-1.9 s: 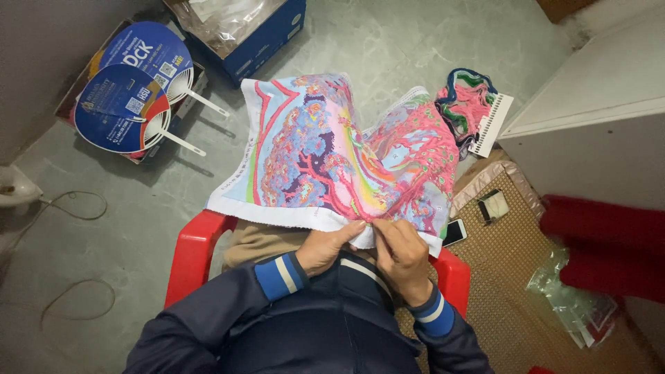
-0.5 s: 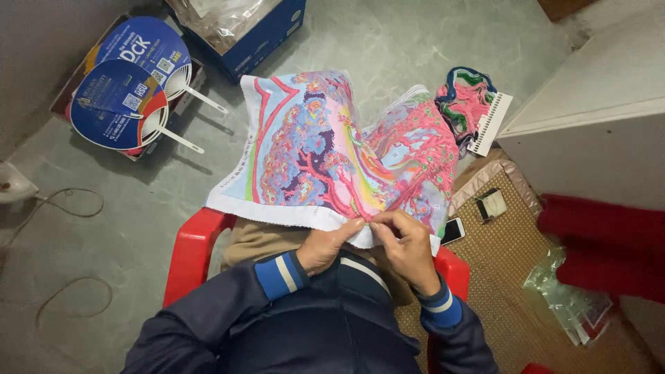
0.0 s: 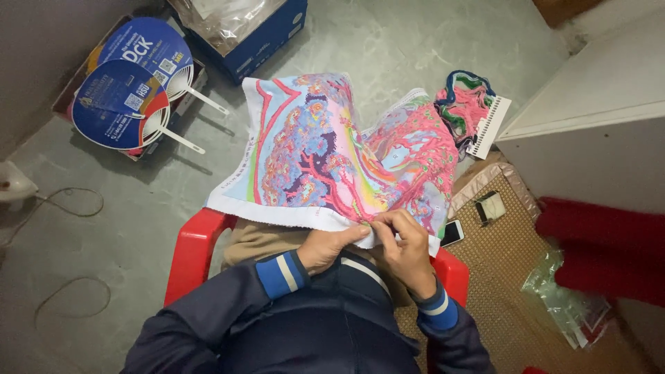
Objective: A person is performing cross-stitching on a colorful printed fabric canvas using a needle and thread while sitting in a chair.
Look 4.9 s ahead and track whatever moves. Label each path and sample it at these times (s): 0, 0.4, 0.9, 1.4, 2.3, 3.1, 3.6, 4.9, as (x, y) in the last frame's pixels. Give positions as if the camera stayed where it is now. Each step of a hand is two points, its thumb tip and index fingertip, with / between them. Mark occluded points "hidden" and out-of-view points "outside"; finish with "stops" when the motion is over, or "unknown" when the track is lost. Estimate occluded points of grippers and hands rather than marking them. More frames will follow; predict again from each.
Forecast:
sewing needle with thread: (369, 222) (369, 232) (369, 245) (367, 249) (372, 228) stops
left hand: (369, 233)/(363, 206) (371, 235)/(367, 205) (367, 231)/(364, 217) (367, 232)/(372, 219) (374, 237)/(371, 218) (367, 237)/(354, 211) (369, 227)/(356, 207) (368, 230)/(360, 210)
right hand: (375, 221)/(374, 224) (357, 232)/(363, 222) (373, 257)/(370, 258) (378, 254)/(371, 249) (378, 231)/(373, 226) (376, 230)/(372, 224) (379, 228)/(373, 224) (377, 228)/(375, 228)

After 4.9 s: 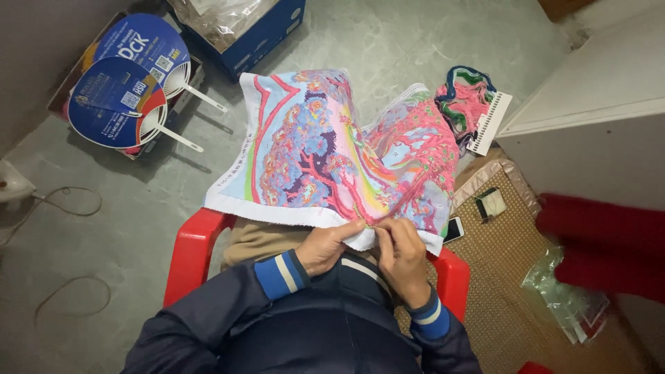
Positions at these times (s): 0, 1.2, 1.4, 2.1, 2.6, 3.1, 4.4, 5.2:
sewing needle with thread: (372, 225) hidden hidden (400, 188) (371, 223) stops
left hand: (370, 228)/(362, 208) (377, 239)/(370, 211) (381, 242)/(375, 216) (379, 238)/(372, 210) (374, 235)/(367, 208) (369, 231)/(362, 206) (371, 224)/(363, 198) (373, 226)/(363, 198)
right hand: (378, 227)/(376, 227) (367, 222)/(370, 223) (369, 214)/(368, 218) (410, 188)/(406, 187) (383, 231)/(375, 224) (380, 220)/(372, 217) (385, 232)/(376, 225) (386, 231)/(375, 226)

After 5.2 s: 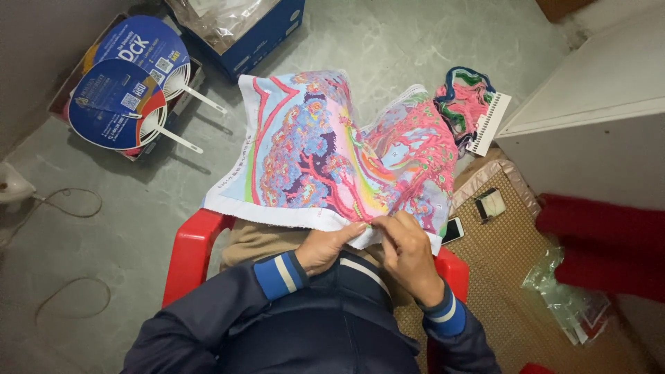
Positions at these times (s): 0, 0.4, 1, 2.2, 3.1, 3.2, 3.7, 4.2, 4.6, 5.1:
sewing needle with thread: (370, 222) (370, 221) (370, 220) (368, 220) (363, 244) (363, 246) (360, 259) (374, 234) (375, 228) (373, 263)
left hand: (371, 225)/(361, 197) (371, 227)/(362, 199) (370, 230)/(360, 205) (370, 228)/(355, 209) (369, 233)/(362, 203) (370, 234)/(363, 204) (367, 232)/(374, 222) (366, 235)/(376, 237) (368, 240)/(374, 225) (370, 243)/(372, 218)
right hand: (384, 229)/(373, 224) (382, 230)/(372, 225) (381, 225)/(374, 222) (376, 220)/(371, 220) (364, 225)/(362, 222) (364, 224)/(363, 220) (363, 275)/(360, 262) (384, 244)/(377, 236) (381, 232)/(377, 227) (372, 265)/(366, 265)

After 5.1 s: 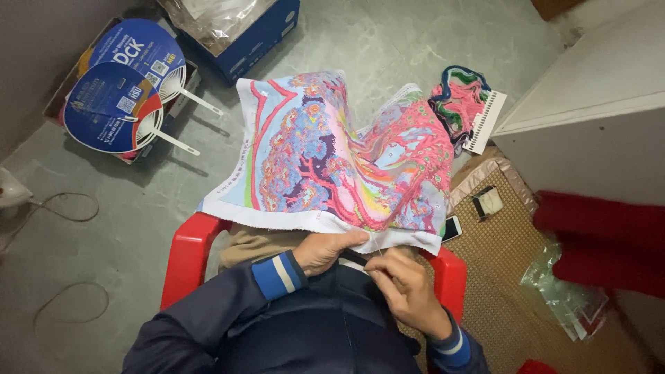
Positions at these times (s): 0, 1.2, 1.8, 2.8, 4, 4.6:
colorful printed cross-stitch canvas: (332, 165) (333, 164) (332, 167) (343, 163) (352, 168) (376, 154)
sewing needle with thread: (372, 263) (372, 225) hidden hidden (387, 233) hidden
left hand: (369, 243)/(370, 218) (369, 239)/(369, 217) (369, 238)/(361, 212) (361, 235)/(367, 217) (380, 225)/(383, 224) (388, 241)/(397, 217)
right hand: (371, 266)/(365, 266) (379, 229)/(373, 226) (372, 222)/(372, 214) (391, 248)/(387, 242) (383, 245)/(384, 240) (397, 225)/(391, 222)

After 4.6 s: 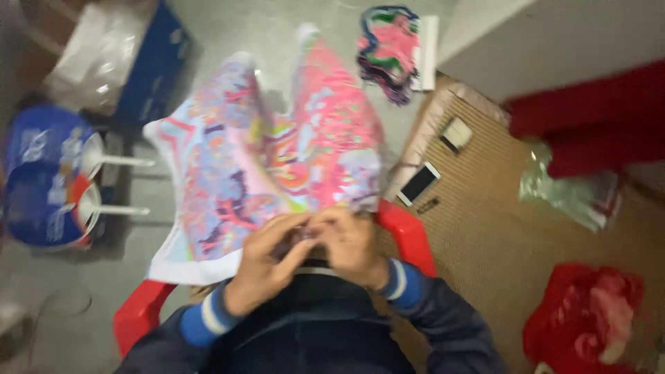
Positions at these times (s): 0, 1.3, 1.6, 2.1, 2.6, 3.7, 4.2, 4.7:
colorful printed cross-stitch canvas: (268, 161) (327, 123) (331, 121) (326, 117) (330, 117) (293, 125) (281, 120) (339, 117)
sewing needle with thread: hidden hidden hidden hidden hidden (276, 169) (267, 170) (319, 213)
small black thread snips: (428, 205) (428, 205) (424, 210) (401, 206) (396, 208) (306, 192) (294, 187) (468, 211)
left hand: (315, 244)/(313, 217) (263, 206)/(261, 203) (271, 217)/(272, 211) (244, 173)/(240, 170) (247, 182)/(244, 177) (267, 164)/(270, 158) (263, 168)/(266, 158) (321, 199)/(325, 192)
right hand: (320, 223)/(315, 221) (423, 212)/(435, 203) (425, 220)/(430, 215) (406, 213)/(406, 200) (399, 215)/(404, 198) (309, 207)/(312, 184) (297, 193)/(301, 180) (468, 213)/(476, 213)

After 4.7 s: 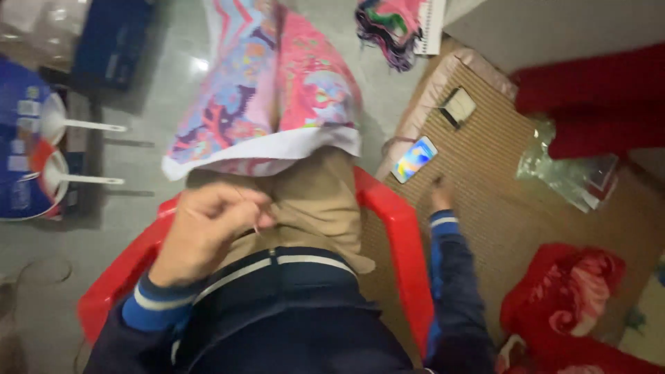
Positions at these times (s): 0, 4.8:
sewing needle with thread: (257, 223) (431, 103)
small black thread snips: (437, 182) (407, 175)
right hand: (437, 184)/(445, 182) (438, 107)/(434, 108)

